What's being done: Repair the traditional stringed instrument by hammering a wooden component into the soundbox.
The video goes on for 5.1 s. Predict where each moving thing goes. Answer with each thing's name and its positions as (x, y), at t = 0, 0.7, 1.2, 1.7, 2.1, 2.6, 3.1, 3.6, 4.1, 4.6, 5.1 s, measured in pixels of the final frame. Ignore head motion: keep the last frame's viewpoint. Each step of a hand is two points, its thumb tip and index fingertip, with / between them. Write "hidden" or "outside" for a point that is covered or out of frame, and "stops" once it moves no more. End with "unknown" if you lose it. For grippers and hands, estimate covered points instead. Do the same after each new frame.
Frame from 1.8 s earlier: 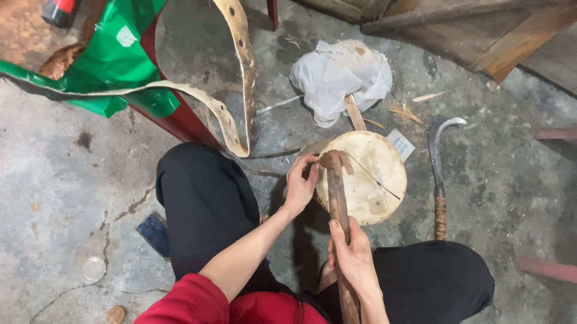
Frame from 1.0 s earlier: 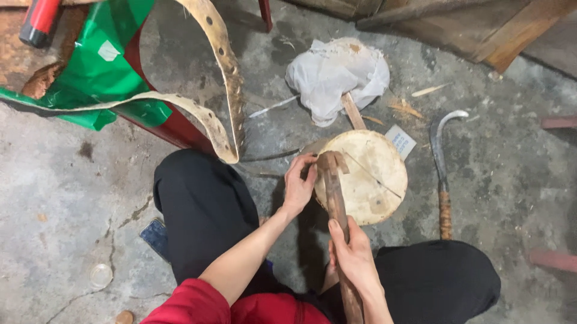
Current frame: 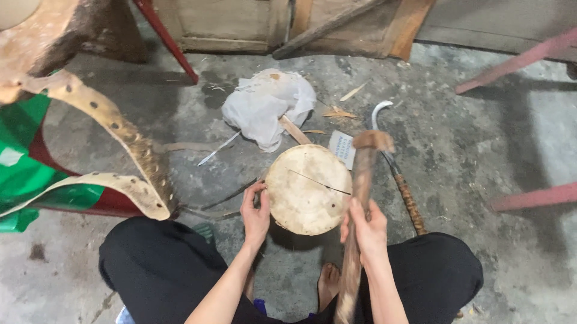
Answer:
claw hammer with wooden handle: (356, 221) (339, 244) (328, 244) (322, 244) stops
left hand: (265, 192)/(267, 189) (267, 189)/(269, 187) (267, 189)/(268, 187) (268, 190)/(268, 188) (268, 189)/(268, 186) (268, 189)/(269, 185) (266, 192)/(268, 187) (256, 180)/(266, 170) (259, 181)/(266, 170) (263, 175)/(265, 167) (259, 174)/(262, 166)
right hand: (353, 200)/(351, 206) (345, 224)/(355, 223) (334, 226)/(349, 224) (329, 233)/(344, 224) (377, 188)/(366, 183) (361, 191)/(355, 178) (355, 193)/(352, 182) (363, 193)/(354, 180) (354, 192)/(343, 187) (358, 189)/(345, 182) (349, 183)/(336, 179)

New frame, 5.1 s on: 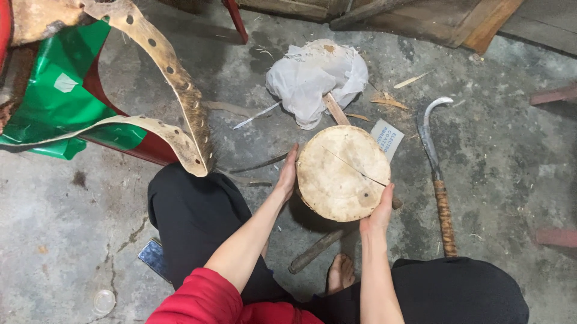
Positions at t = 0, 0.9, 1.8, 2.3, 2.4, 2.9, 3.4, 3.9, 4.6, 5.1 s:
left hand: (296, 151)/(300, 143) (294, 153)/(300, 144) (302, 151)/(313, 143) (308, 145)/(316, 139) stops
right hand: (393, 180)/(378, 173) (397, 179)/(385, 172) (397, 179)/(380, 174) (398, 180)/(381, 174) (398, 180)/(381, 174) (396, 181)/(385, 175) (410, 188)/(397, 175) (411, 198)/(403, 190) (430, 201)/(420, 192) (352, 217)/(363, 220)

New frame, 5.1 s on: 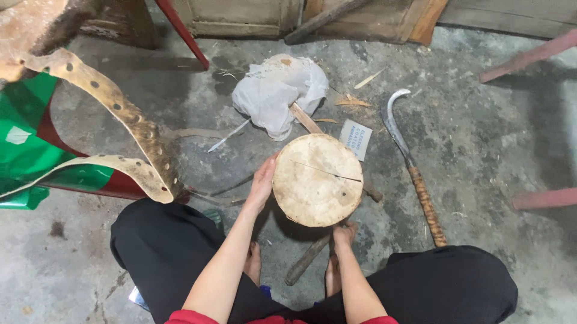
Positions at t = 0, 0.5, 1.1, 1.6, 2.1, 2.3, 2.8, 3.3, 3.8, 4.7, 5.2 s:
left hand: (275, 159)/(284, 153) (271, 159)/(279, 153) (273, 158)/(282, 153) (269, 162)/(277, 156) (275, 158)/(281, 154) (274, 158)/(279, 153) (279, 161)/(277, 152) (262, 170)/(262, 161) (272, 190)/(266, 178) (276, 191)/(274, 183) (280, 189)/(276, 185)
right hand: (336, 221)/(347, 222) (338, 220)/(351, 222) (369, 170)/(357, 160) (368, 173)/(358, 162) (394, 196)/(379, 184) (357, 216)/(355, 216) (333, 222)/(345, 226) (430, 199)/(427, 194) (290, 186)/(288, 177) (278, 186)/(278, 185) (280, 185)/(279, 184)

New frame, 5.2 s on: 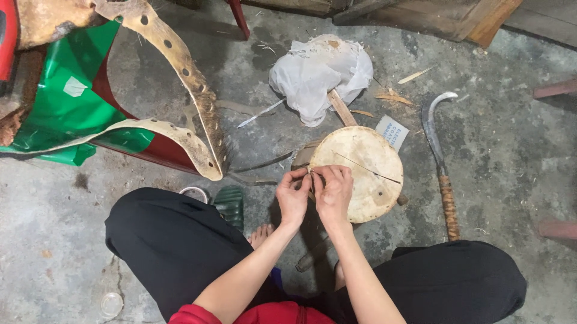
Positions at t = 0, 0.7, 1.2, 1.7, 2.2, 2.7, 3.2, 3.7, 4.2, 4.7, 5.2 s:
claw hammer with wooden handle: (337, 234) (337, 234) (343, 232) (377, 238) (396, 244) (335, 236) (335, 234) (340, 233) stops
right hand: (314, 174)/(313, 173) (429, 197)/(429, 193) (352, 216)/(365, 220) (394, 209)/(396, 213) (381, 226)/(382, 213) (320, 230)/(324, 238) (319, 227)/(324, 236) (324, 227)/(329, 236) stops

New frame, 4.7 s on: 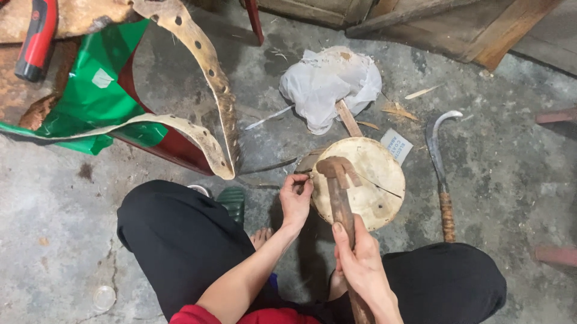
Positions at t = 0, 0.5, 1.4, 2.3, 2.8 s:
right hand: (335, 226)/(337, 235) (334, 226)/(336, 235) (375, 223)/(387, 226) (376, 183)/(383, 176) (310, 181)/(308, 177)

